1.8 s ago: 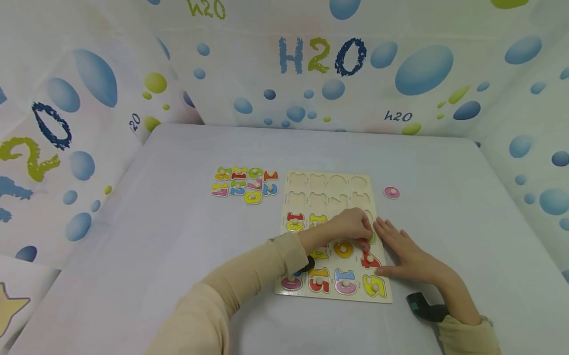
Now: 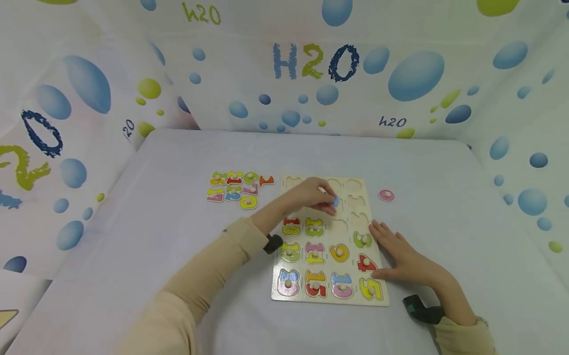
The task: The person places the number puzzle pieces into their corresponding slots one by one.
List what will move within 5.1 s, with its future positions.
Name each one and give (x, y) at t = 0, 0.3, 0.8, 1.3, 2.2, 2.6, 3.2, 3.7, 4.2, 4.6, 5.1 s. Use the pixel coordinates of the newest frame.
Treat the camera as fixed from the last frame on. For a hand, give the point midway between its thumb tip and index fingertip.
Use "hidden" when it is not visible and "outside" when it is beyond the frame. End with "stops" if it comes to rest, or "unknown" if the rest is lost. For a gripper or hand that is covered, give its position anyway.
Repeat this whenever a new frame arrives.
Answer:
blue number 2 piece: (333, 201) (361, 221) stops
orange number 1 piece: (267, 180) (267, 180) (267, 180) (267, 180) (269, 182) (289, 177) (355, 203) stops
left hand: (327, 200) (354, 218) (356, 219) (344, 201) (264, 179) (283, 174) (349, 198) (349, 202) (315, 179) (249, 183) (244, 201)

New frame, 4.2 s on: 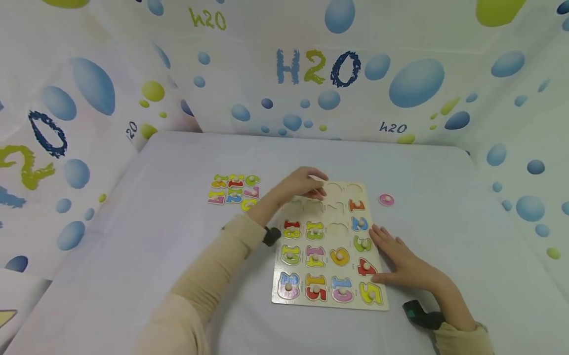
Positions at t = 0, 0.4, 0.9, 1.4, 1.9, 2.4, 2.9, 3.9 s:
yellow number 8 piece: (247, 205) (247, 205) (253, 205) (323, 215) (342, 227) (343, 229) (342, 230) (338, 230)
left hand: (316, 182) (251, 185) (246, 203) (314, 214) (334, 224) (335, 225) (336, 227) (251, 192)

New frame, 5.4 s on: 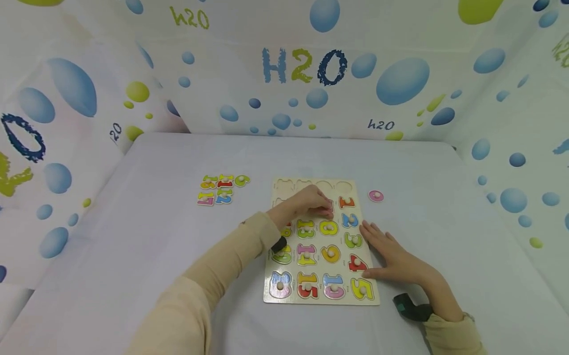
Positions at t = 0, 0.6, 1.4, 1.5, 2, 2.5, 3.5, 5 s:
green number 6 piece: (242, 180) (242, 180) (245, 180) (250, 179) (311, 180) (326, 186) stops
yellow and red number 11 piece: (225, 181) (225, 181) (225, 181) (225, 181) (225, 181) (225, 181) hidden (305, 186)
left hand: (325, 208) (298, 188) (237, 178) (243, 176) (303, 177) (318, 184) (255, 169) (295, 182)

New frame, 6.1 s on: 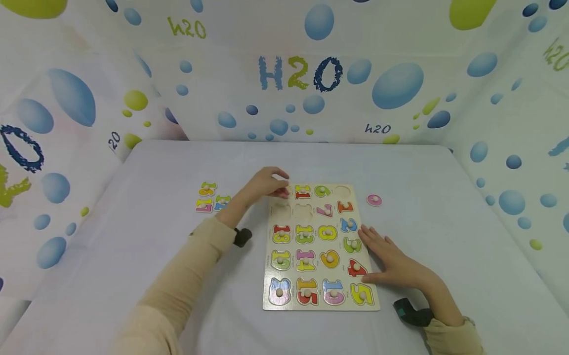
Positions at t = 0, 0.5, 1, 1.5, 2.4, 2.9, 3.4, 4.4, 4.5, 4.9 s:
green and blue number 12 piece: (222, 202) (223, 203) (255, 197) (305, 211) stops
yellow and pink number 17 piece: (204, 205) (204, 205) (204, 205) (204, 205) (204, 205) (204, 205) (208, 204) (284, 210) stops
left hand: (280, 181) (218, 199) (248, 196) (299, 208) (280, 197) (196, 202) (202, 202) (280, 207) stops

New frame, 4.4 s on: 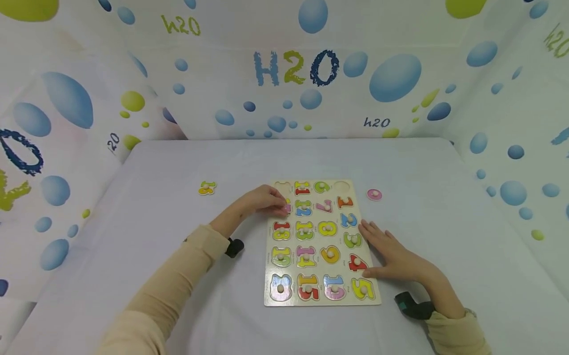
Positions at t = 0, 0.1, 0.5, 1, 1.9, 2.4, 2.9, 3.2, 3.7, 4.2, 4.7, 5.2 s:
green and orange number 16 piece: (207, 188) (207, 188) (207, 188) (211, 188) (217, 187) (277, 184) (285, 187) stops
left hand: (279, 205) (279, 204) (278, 207) (242, 184) (210, 185) (268, 182) (278, 184) (277, 186) (262, 184) (264, 226) unknown

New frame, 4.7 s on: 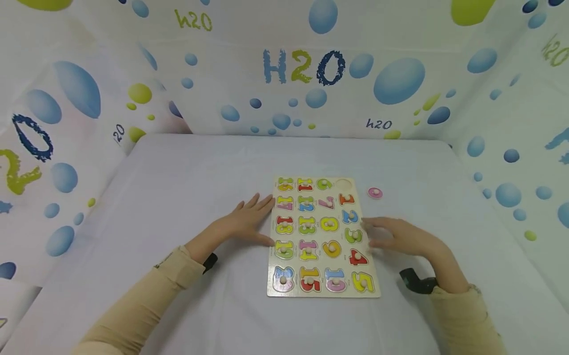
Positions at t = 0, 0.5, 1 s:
pink number 0 piece: (374, 192) (375, 192) (361, 181)
right hand: (358, 231) (368, 189) (353, 181)

